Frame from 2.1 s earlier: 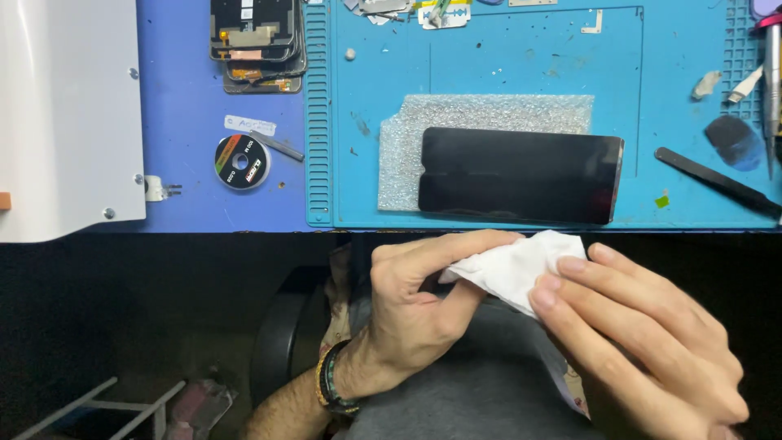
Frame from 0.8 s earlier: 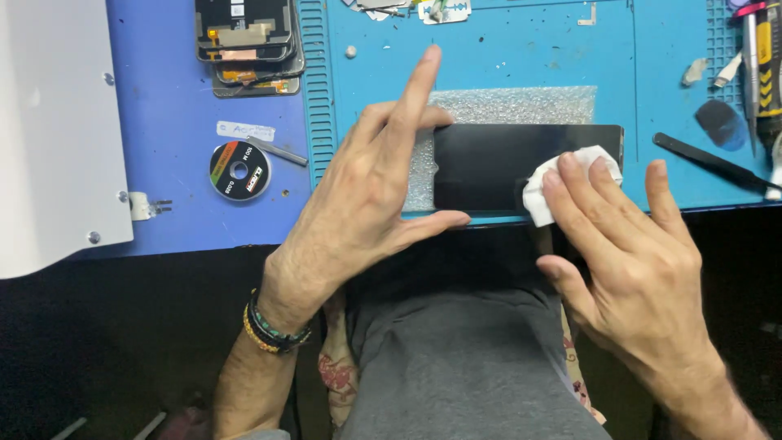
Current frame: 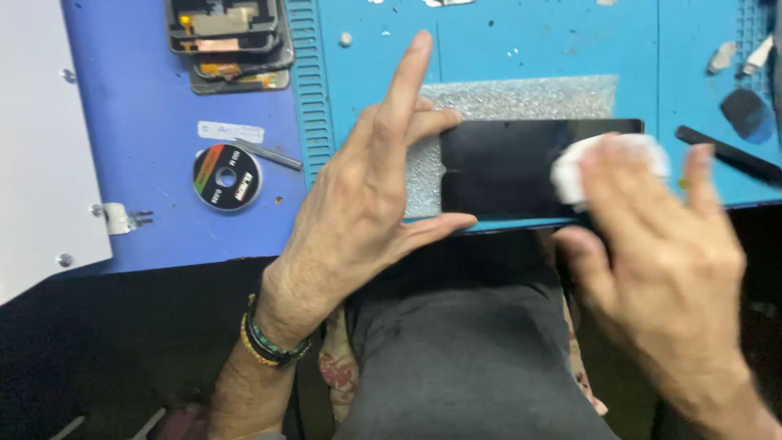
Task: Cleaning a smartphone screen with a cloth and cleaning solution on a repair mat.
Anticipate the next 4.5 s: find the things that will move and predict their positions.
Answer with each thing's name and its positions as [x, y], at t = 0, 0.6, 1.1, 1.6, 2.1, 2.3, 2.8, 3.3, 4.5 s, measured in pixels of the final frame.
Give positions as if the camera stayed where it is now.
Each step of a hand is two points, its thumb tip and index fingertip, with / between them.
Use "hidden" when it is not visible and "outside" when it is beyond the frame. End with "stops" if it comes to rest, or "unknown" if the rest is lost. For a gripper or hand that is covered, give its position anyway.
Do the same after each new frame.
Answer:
black smartphone: [541, 169] [541, 168] [556, 176] [550, 178] [542, 179] [549, 170] [553, 179] [555, 180] [530, 172]
folded white tissue: [605, 165] [561, 129] [592, 147] [593, 147] [607, 147] [559, 138] [492, 160] [484, 176] [634, 182]
left hand: [479, 230]/[424, 71] [486, 239]/[420, 77] [493, 229]/[410, 60] [500, 224]/[413, 49] [501, 226]/[410, 60] [497, 224]/[412, 51] [496, 225]/[408, 51] [506, 223]/[415, 46] [478, 215]/[443, 47]
right hand: [534, 233]/[564, 159] [478, 215]/[519, 134] [485, 210]/[524, 141] [483, 215]/[525, 139] [499, 207]/[549, 134] [494, 208]/[541, 129] [453, 232]/[498, 145] [453, 246]/[488, 168] [553, 230]/[574, 185]

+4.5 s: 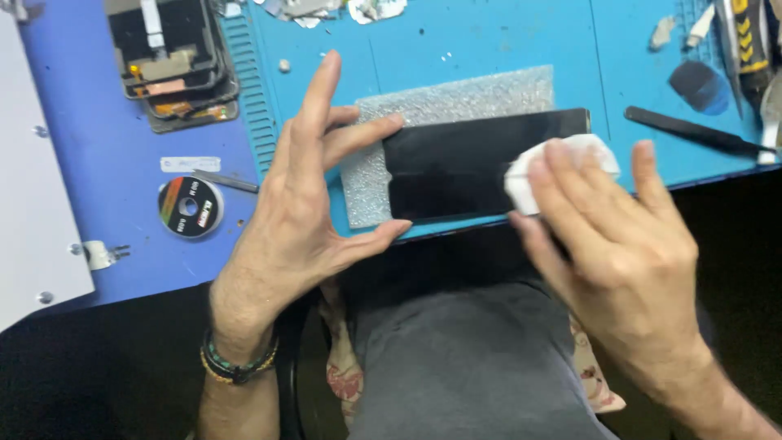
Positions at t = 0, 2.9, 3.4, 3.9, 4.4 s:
black smartphone: [489, 166] [521, 116] stops
white paper roll: hidden outside outside hidden [382, 184]

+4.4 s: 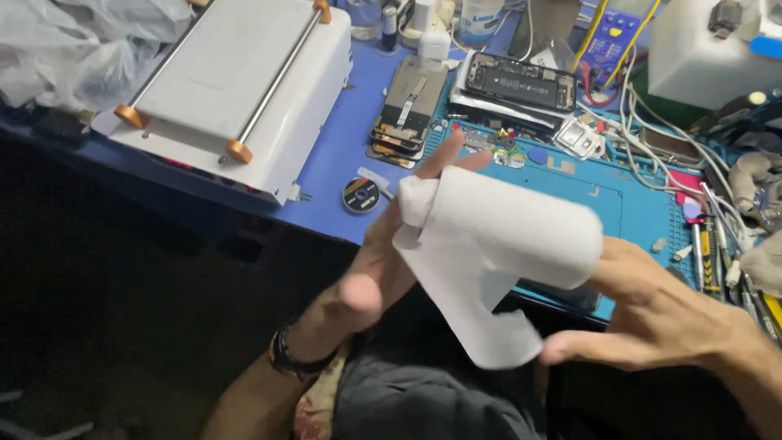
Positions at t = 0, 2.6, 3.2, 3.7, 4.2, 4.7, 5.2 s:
folded white tissue: hidden hidden hidden hidden [431, 300] [534, 372] [620, 269]
white paper roll: [511, 229] hidden outside outside hidden hidden hidden

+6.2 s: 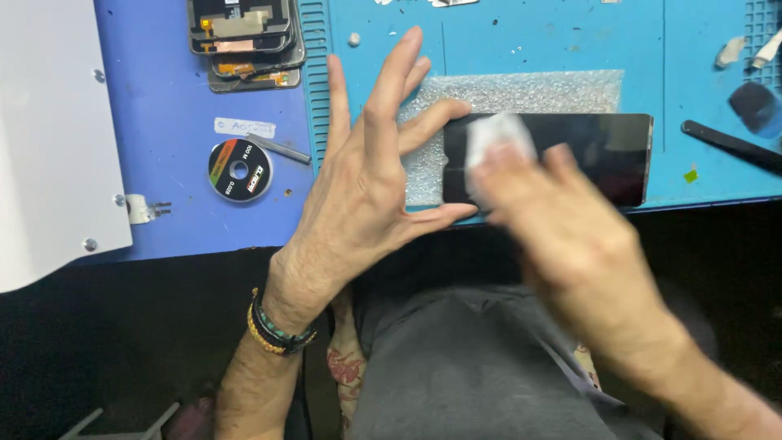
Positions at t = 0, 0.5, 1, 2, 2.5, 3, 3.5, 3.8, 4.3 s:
black smartphone: [546, 159] [545, 159] [548, 156] [556, 155] [558, 162] [564, 169] [560, 173] [558, 168] [561, 162]
folded white tissue: [497, 154] [573, 129] [589, 146] [518, 138] [519, 127] [484, 113] [463, 136] [500, 114] [464, 102]
left hand: [477, 220]/[432, 76] [480, 216]/[443, 78] [484, 217]/[433, 77] [496, 221]/[379, 36] [492, 225]/[400, 35] [502, 218]/[406, 38] [496, 222]/[399, 34] stops
right hand: [549, 208]/[508, 158] [562, 188]/[543, 149] [570, 198]/[552, 153] [531, 198]/[498, 143] [506, 177]/[484, 131] [475, 173]/[461, 127] [488, 180]/[462, 137] [480, 169]/[463, 122] [477, 181]/[459, 134]

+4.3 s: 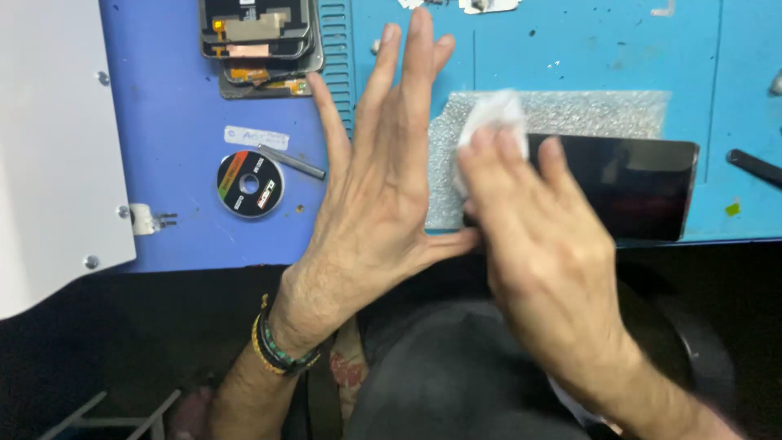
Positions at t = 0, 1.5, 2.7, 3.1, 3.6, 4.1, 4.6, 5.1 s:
black smartphone: [584, 186] [588, 193] [593, 211] [594, 212] [597, 217] [591, 211] [595, 212] [601, 204]
folded white tissue: [491, 133] [486, 159] [480, 206] [567, 170] [523, 195] [493, 192] [492, 203] [503, 184]
left hand: [519, 248]/[424, 59] [525, 247]/[427, 60] [503, 240]/[443, 81] [501, 278]/[454, 97] [516, 291]/[464, 111] [516, 290]/[463, 105] [519, 274]/[454, 110] [520, 278]/[455, 100]
right hand: [502, 216]/[485, 167] [509, 237]/[480, 190] [527, 247]/[496, 210] [556, 240]/[517, 201] [516, 270]/[491, 225] [516, 269]/[489, 220] [512, 285]/[489, 237] [531, 257]/[503, 217]

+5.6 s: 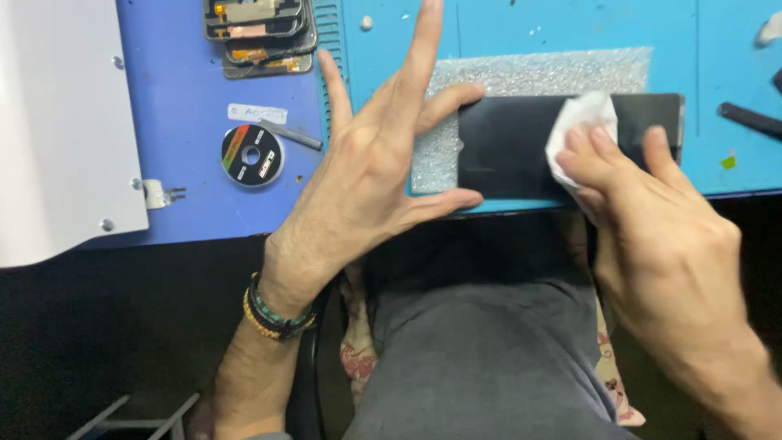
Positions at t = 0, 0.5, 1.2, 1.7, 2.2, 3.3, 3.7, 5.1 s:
black smartphone: [568, 147] [573, 145] [565, 139] [583, 131] [587, 131] [584, 144] [575, 130] [570, 143]
folded white tissue: [582, 136] [544, 133] [563, 129] [529, 121] [563, 86] [569, 115] [670, 58] [641, 134]
left hand: [483, 209]/[437, 26] [483, 188]/[459, 72] [484, 192]/[457, 67] [480, 192]/[448, 55] [488, 197]/[431, 48] [483, 188]/[467, 72] [485, 185]/[471, 66] [485, 192]/[462, 66]
right hand: [573, 195]/[544, 158] [548, 181]/[526, 159] [574, 172]/[548, 141] [559, 184]/[528, 138] [573, 160]/[553, 113] [598, 168]/[572, 121] [663, 157]/[625, 102] [648, 207]/[614, 152]

